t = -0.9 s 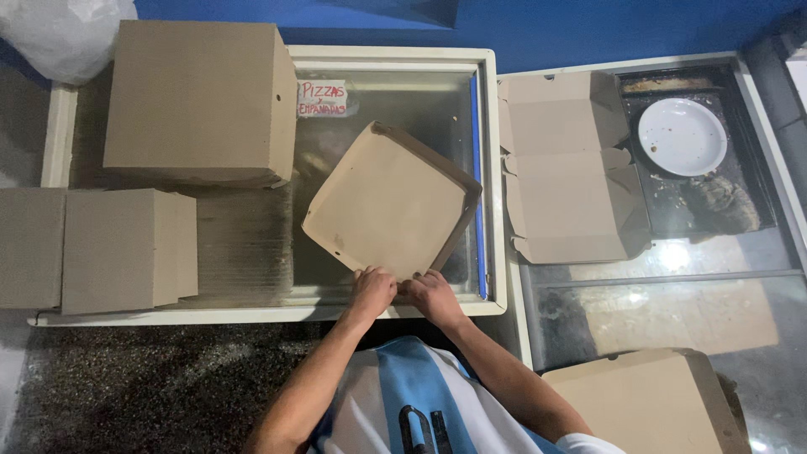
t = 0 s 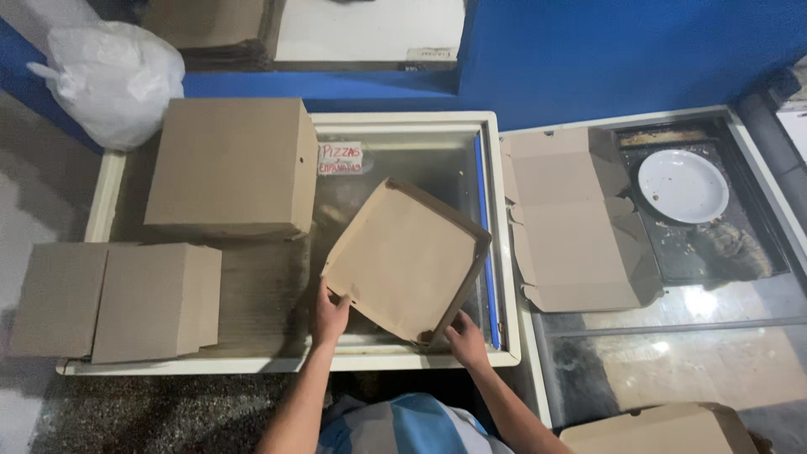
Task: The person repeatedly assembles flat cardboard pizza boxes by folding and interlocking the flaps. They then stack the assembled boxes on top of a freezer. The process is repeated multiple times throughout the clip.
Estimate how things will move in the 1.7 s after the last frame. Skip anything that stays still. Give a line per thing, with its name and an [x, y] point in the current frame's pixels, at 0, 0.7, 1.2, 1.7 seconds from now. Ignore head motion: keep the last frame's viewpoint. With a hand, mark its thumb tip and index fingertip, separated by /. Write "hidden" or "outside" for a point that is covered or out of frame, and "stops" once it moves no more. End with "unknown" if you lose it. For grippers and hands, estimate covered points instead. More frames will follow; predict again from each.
left hand: [348, 297]/[326, 281] [348, 301]/[334, 295] [342, 317]/[333, 311] [339, 323]/[328, 313]
right hand: [442, 326]/[451, 307] [469, 333]/[466, 310] [473, 330]/[483, 311] [470, 329]/[473, 306]

